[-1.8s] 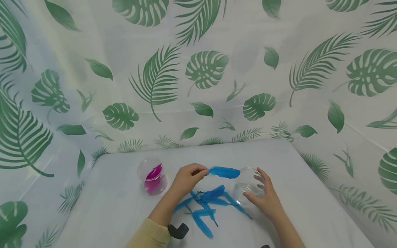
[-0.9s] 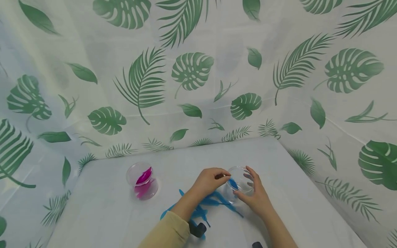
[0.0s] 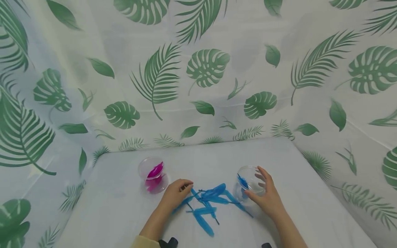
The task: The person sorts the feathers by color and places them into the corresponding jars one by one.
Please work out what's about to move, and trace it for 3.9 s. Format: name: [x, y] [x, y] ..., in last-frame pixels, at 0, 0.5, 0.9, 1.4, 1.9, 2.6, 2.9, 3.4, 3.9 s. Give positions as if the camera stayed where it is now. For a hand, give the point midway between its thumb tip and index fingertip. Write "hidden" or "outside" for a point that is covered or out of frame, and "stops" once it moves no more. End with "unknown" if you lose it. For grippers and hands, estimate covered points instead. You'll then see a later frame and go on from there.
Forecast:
long blue feather: [185, 201] [192, 194] [191, 193] [210, 183] [231, 172] [249, 183] [249, 183] [243, 182] [243, 182]
left hand: [200, 184] [206, 191] [206, 189] [209, 172] [222, 157] [245, 171] [247, 170] [226, 162] [210, 182]

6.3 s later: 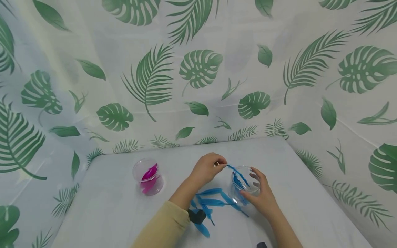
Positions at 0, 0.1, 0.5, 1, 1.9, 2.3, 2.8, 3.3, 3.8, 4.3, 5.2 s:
slim blue feather: [210, 192] [210, 192] [210, 192] [210, 192] [210, 192] [210, 192] [209, 191] [208, 191] [208, 189] [208, 177] [236, 164]
left hand: [233, 165] [235, 166] [242, 172] [236, 167] [201, 180] [202, 190] [201, 194] [201, 193] [200, 191] [200, 181] [227, 161]

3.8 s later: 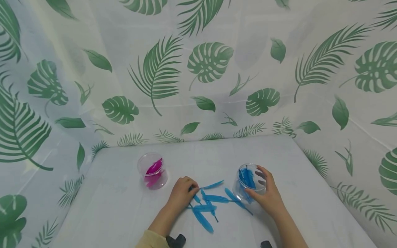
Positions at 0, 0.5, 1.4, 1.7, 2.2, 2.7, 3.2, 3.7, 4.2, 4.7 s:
slim blue feather: [212, 185] [213, 174] [243, 162] [250, 173] [252, 179] [251, 180] [249, 180] hidden hidden hidden
blue feather: [217, 198] [217, 198] [217, 198] [217, 198] [217, 198] [217, 198] [217, 198] [219, 194] [220, 189] [221, 184]
left hand: [205, 188] [205, 177] [234, 159] [241, 166] [247, 171] [248, 170] [240, 183] [243, 201] [242, 200] [236, 186]

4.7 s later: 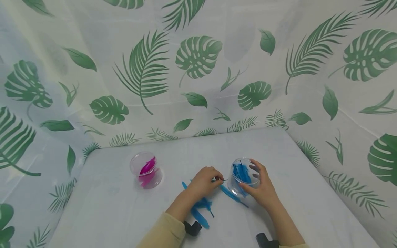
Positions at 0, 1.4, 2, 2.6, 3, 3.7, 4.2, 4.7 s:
blue feather: [216, 180] [235, 162] [240, 170] [242, 173] [242, 172] hidden hidden hidden
long narrow blue feather: [231, 195] [231, 195] [231, 195] [231, 195] [231, 195] [231, 195] [227, 187] [207, 188]
left hand: [230, 181] [236, 145] [242, 158] [243, 162] [230, 163] [252, 206] [249, 206] [233, 197]

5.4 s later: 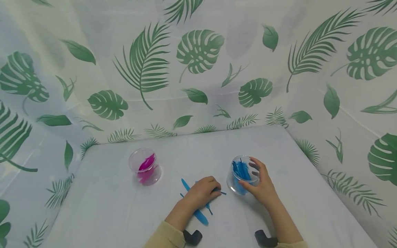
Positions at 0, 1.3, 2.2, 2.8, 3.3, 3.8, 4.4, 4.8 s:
long narrow blue feather: [214, 190] hidden [233, 162] [242, 170] [242, 171] hidden hidden hidden
left hand: [228, 190] [219, 168] [227, 153] [239, 161] [221, 162] [192, 184] [192, 199] [192, 197]

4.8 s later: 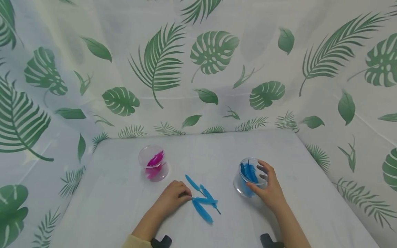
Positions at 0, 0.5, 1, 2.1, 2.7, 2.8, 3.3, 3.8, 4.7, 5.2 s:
blue feather: [205, 201] [207, 196] [224, 171] [250, 173] [249, 172] [249, 172] hidden hidden hidden hidden
small blue feather: [193, 183] [193, 183] [193, 183] [193, 183] [193, 183] [193, 183] [196, 189] [196, 189] [204, 170] [232, 158]
left hand: [198, 196] [199, 192] [216, 170] [249, 165] [227, 161] [217, 163] [209, 192] [209, 192] [217, 165] [236, 144]

